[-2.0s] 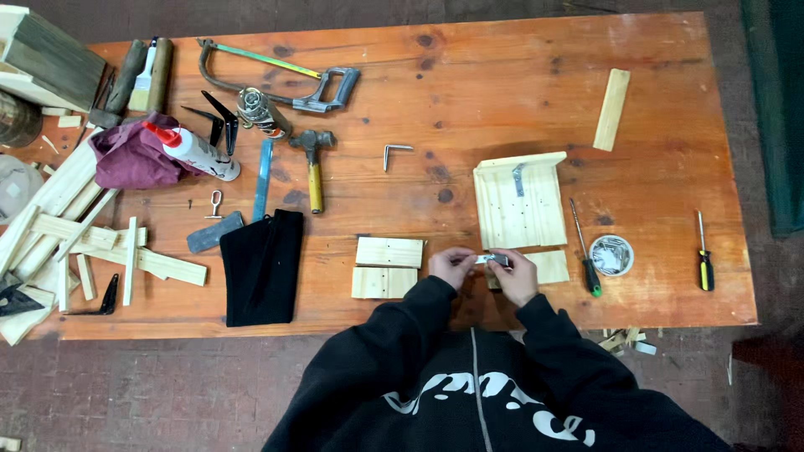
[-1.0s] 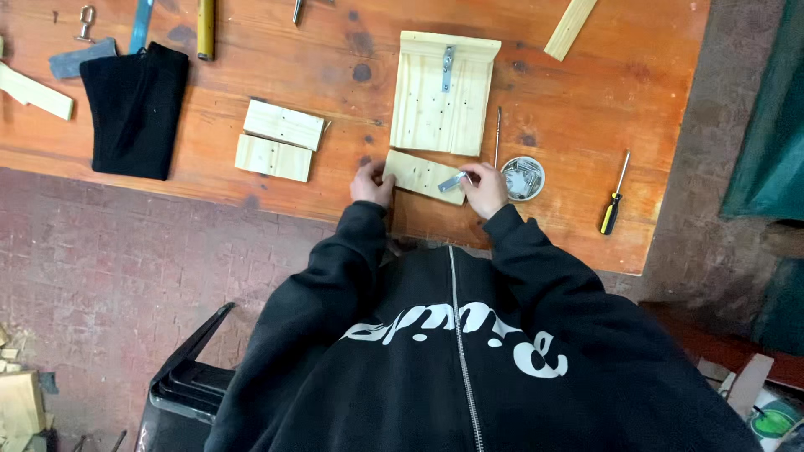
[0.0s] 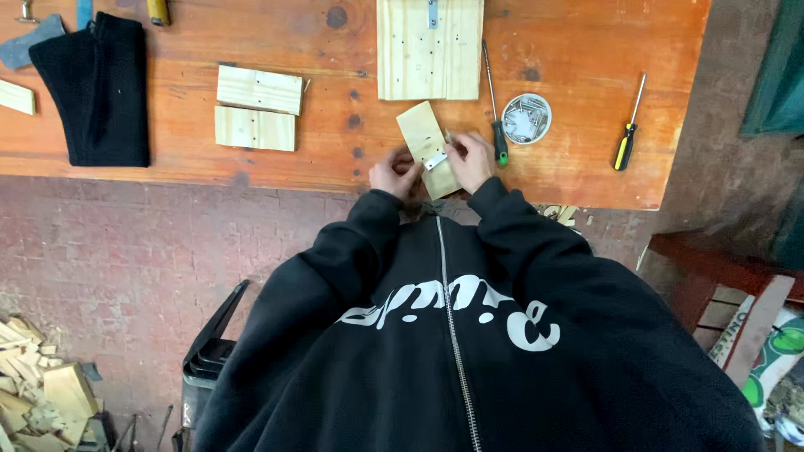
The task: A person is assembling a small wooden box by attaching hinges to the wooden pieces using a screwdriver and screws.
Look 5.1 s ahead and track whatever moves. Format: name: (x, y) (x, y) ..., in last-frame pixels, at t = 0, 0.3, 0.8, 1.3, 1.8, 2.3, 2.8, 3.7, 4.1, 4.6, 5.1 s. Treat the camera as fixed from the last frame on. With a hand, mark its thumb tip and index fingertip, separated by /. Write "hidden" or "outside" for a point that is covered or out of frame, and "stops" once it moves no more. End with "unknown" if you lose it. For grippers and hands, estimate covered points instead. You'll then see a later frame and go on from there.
small rectangular wooden plank: (430, 149) (439, 149) (444, 148) stops
silver metal angle bracket: (436, 159) (446, 169) (452, 158) (452, 151) (455, 151) (454, 151) (454, 151) (457, 151) (456, 151) (455, 151) (464, 151)
left hand: (422, 167)/(408, 151) (428, 161)/(422, 146) (435, 164)/(425, 141) (432, 152)/(426, 144) (432, 150)/(425, 142) (430, 148)/(423, 141) (428, 145)/(425, 139) (444, 152)/(427, 152) (446, 152)/(427, 152) (447, 152)/(428, 153) (456, 159)/(453, 148)
right hand: (446, 146)/(450, 139) (455, 165)/(456, 151) (463, 152)/(463, 145) (461, 155)/(463, 144) (461, 156)/(465, 144) (500, 146)/(503, 138) (504, 129)/(501, 126) (463, 149)/(462, 129) (461, 151)/(460, 141) (460, 152)/(459, 149) (462, 153)/(469, 147)

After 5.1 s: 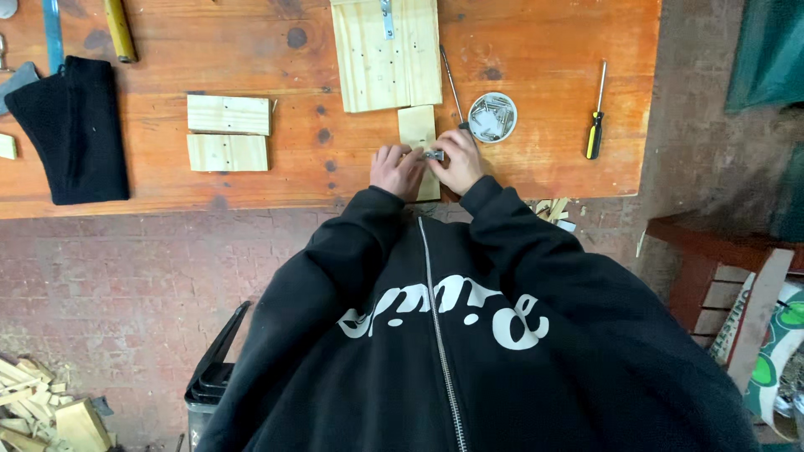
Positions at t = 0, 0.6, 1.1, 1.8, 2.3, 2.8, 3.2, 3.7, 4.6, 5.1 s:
green and black screwdriver: (461, 118) (482, 124) (453, 154) (450, 154) (449, 151) (447, 152) (447, 156) (453, 154) hidden hidden
right hand: (429, 157)/(435, 150) (489, 147)/(500, 133) (460, 156)/(458, 142) (456, 152)/(455, 142) (453, 148)/(453, 140) (443, 153)/(445, 138) (456, 164)/(456, 143) (461, 166)/(460, 157) (442, 170)/(434, 166) (448, 166)/(433, 160)

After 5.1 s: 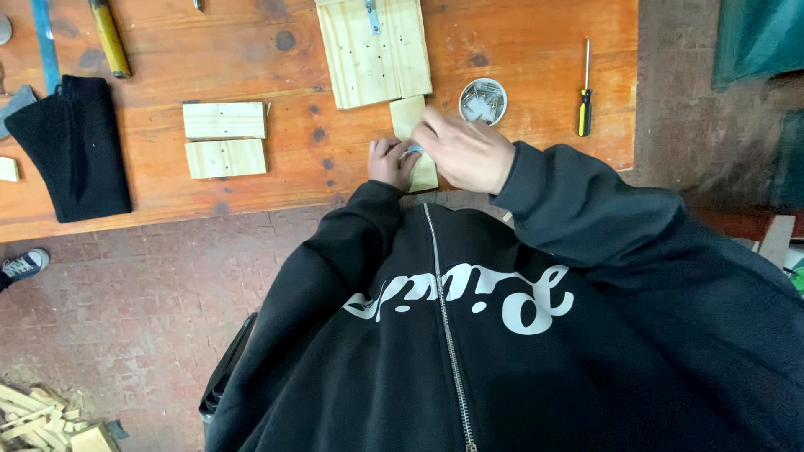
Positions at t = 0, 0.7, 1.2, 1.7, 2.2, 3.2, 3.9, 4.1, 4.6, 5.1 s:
right hand: (442, 148)/(427, 144) (444, 148)/(447, 151) (441, 126)/(434, 130) (450, 142)/(442, 137) (444, 154)/(438, 149) (455, 143)/(447, 140) (441, 151)/(451, 149) (439, 157)/(445, 145) (446, 111)/(453, 120) (449, 145)/(453, 142)

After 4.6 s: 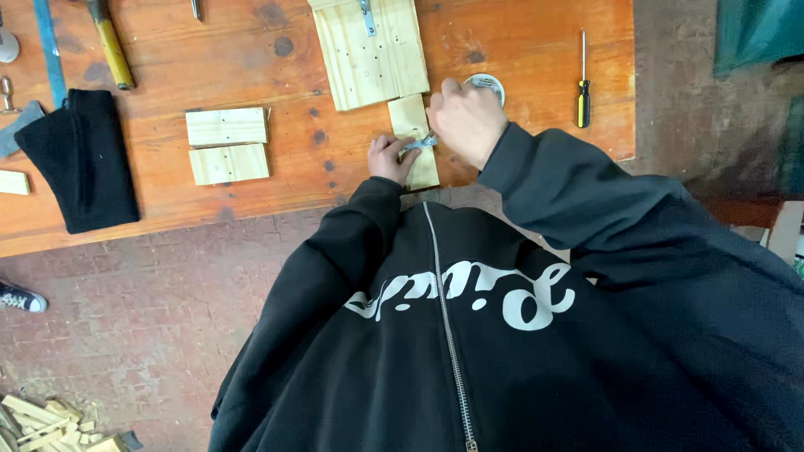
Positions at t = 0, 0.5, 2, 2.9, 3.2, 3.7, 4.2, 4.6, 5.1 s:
green and black screwdriver: hidden hidden hidden (471, 125) (457, 115) (450, 109) stops
small metal screw: hidden hidden hidden hidden hidden hidden hidden (457, 123) (414, 144)
right hand: (444, 104)/(450, 113) (448, 138)/(452, 135) (447, 144)/(440, 139) (469, 153)/(478, 144) (443, 143)/(455, 136) (478, 123)/(481, 120) (482, 117)/(483, 118) (464, 118)/(465, 116) (419, 144)/(417, 143)

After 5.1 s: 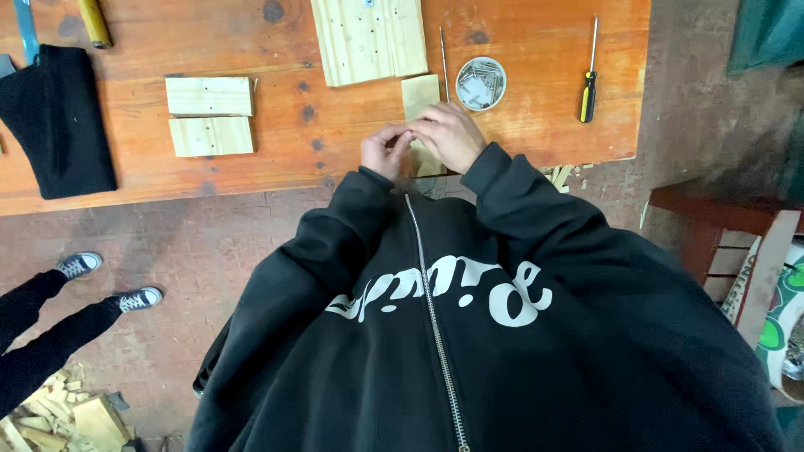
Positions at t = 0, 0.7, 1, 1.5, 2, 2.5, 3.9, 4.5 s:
green and black screwdriver: (446, 90) (446, 90) (446, 90) (446, 90) (446, 90) (445, 109) (437, 128) hidden
right hand: (414, 130)/(412, 129) (416, 126)/(426, 128) (412, 130)/(426, 131) (411, 138)/(419, 135) (404, 133)/(422, 123) (442, 147)/(458, 132) (440, 125)/(441, 112) (437, 135)/(435, 129)

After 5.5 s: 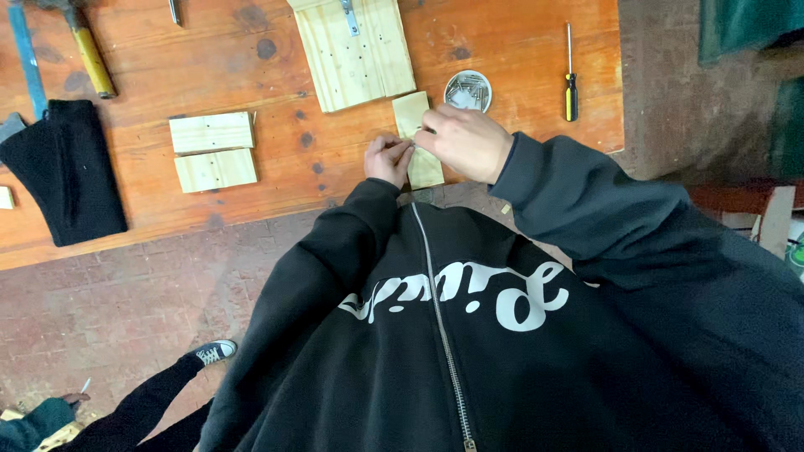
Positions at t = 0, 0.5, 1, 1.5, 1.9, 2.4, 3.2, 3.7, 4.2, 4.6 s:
right hand: (432, 143)/(433, 141) (445, 135)/(439, 131) (455, 141)/(438, 128) (441, 152)/(425, 132) (411, 136)/(427, 126) (431, 135)/(442, 121) (424, 134)/(435, 125) (425, 137)/(423, 124) (427, 136)/(421, 108) (423, 112)/(445, 112)

